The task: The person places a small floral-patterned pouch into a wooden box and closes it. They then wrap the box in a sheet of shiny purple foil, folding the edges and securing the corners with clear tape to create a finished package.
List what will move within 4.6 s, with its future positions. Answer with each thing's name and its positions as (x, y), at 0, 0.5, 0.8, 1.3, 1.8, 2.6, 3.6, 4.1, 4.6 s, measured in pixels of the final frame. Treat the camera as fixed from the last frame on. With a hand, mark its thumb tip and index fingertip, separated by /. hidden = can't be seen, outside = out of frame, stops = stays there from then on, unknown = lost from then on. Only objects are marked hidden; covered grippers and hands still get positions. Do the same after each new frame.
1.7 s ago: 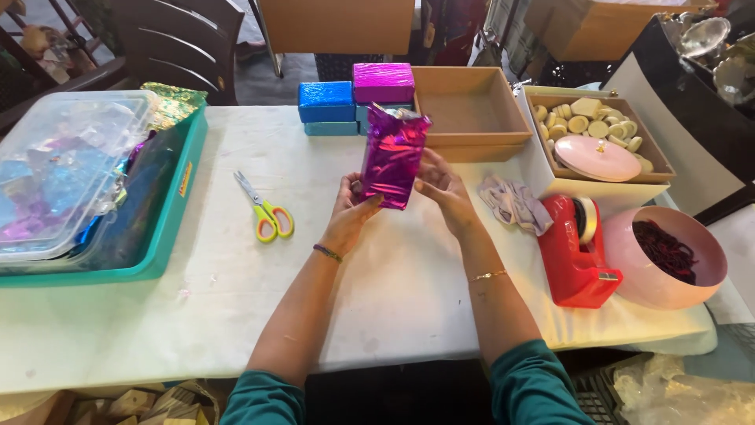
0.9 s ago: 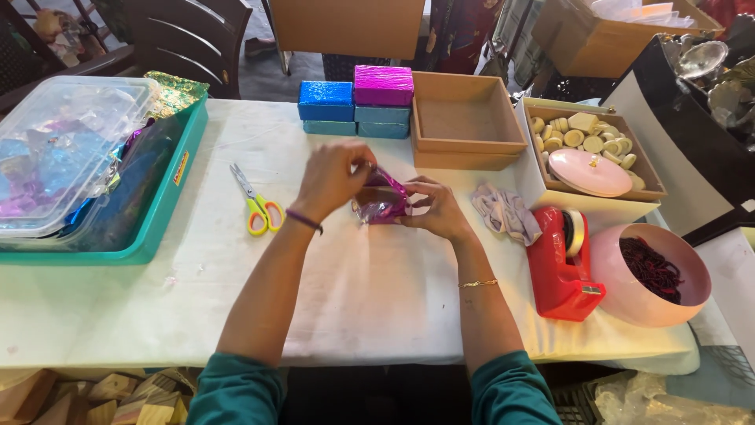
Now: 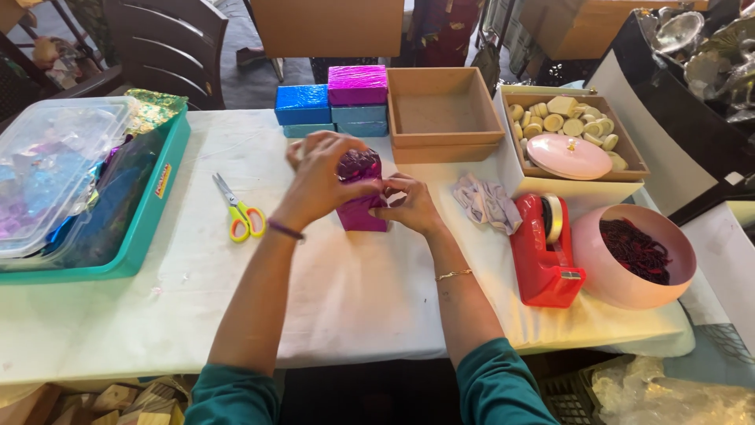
left hand: (372, 177)/(363, 162) (354, 165)/(342, 153) (365, 191)/(355, 164) (360, 179)/(362, 168) (358, 180)/(360, 165) (358, 177)/(359, 168) (352, 141)/(361, 121) (350, 188)/(327, 165) (351, 190)/(327, 156)
right hand: (372, 214)/(372, 190) (373, 214)/(373, 190) (375, 214)/(373, 190) (371, 198)/(371, 176) (398, 162)/(409, 147) (382, 142)/(387, 118) (371, 186)/(369, 177) stops

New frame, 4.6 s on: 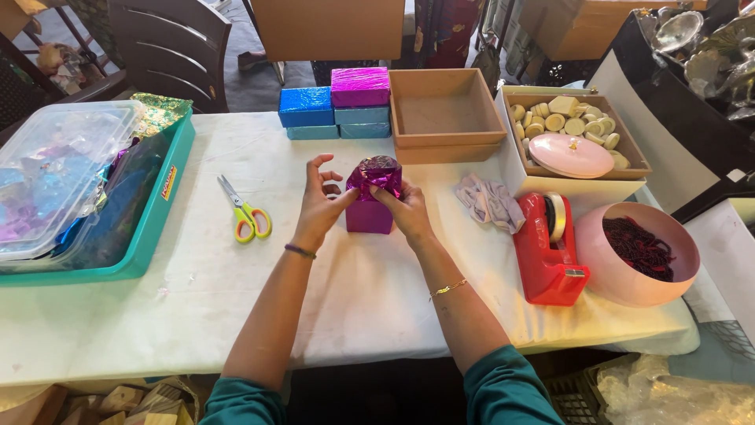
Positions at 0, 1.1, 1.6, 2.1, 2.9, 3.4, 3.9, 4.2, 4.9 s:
left hand: (355, 192)/(331, 158) (363, 191)/(366, 184) (362, 193)/(362, 177) (365, 191)/(371, 183) (363, 189)/(369, 182) (361, 185)/(369, 179) (365, 189)/(360, 181) (365, 188)/(369, 180) (366, 187)/(371, 181)
right hand: (374, 189)/(371, 182) (369, 151)/(366, 147) (355, 172)/(352, 135) (382, 182)/(386, 165) (372, 195)/(385, 158) (374, 182)/(386, 156) (376, 182)/(387, 157) (373, 183)/(383, 161) (376, 181)/(400, 150)

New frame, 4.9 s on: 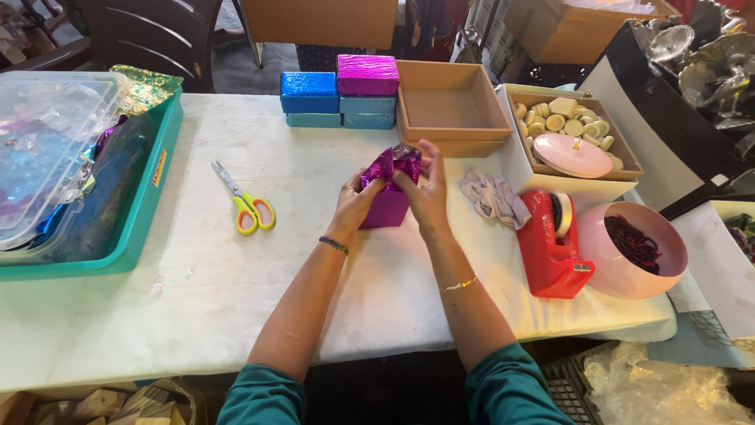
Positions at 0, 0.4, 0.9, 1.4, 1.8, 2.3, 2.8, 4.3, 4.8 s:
left hand: (381, 178)/(385, 173) (385, 179)/(390, 174) (384, 179)/(388, 173) (382, 180)/(383, 167) (382, 180)/(379, 164) (377, 172)/(376, 152) (387, 157)/(405, 152) (384, 152)/(368, 135) (398, 161)/(387, 119)
right hand: (395, 173)/(419, 141) (402, 182)/(428, 164) (411, 184)/(401, 183) (401, 182)/(395, 162) (392, 179)/(393, 169) (389, 178)/(396, 166) (388, 179)/(398, 167) (387, 179)/(394, 167) (387, 179)/(392, 168)

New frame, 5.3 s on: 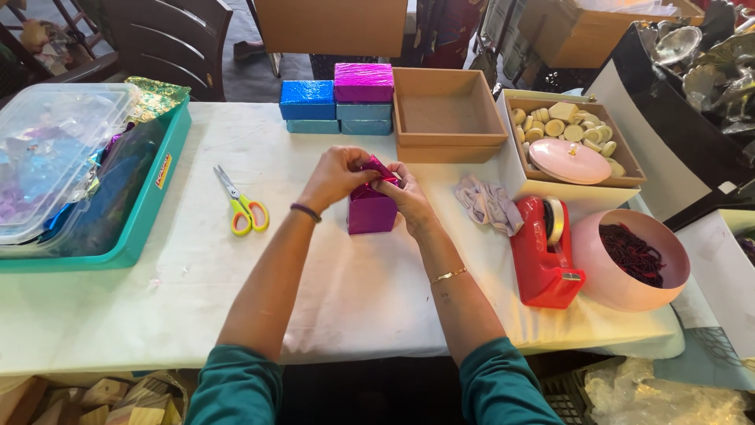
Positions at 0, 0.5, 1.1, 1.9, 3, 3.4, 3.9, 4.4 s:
left hand: (376, 177)/(371, 159) (366, 181)/(370, 178) (365, 184)/(370, 177) (373, 191)/(370, 171) (371, 182)/(372, 174) (370, 187)/(375, 172) (374, 191)/(373, 161) (371, 187)/(365, 168)
right hand: (374, 181)/(381, 171) (372, 184)/(374, 172) (380, 207)/(378, 176) (381, 197)/(382, 172) (384, 181)/(388, 174) (380, 200)/(381, 175) (381, 192)/(382, 179) (391, 187)/(389, 179)

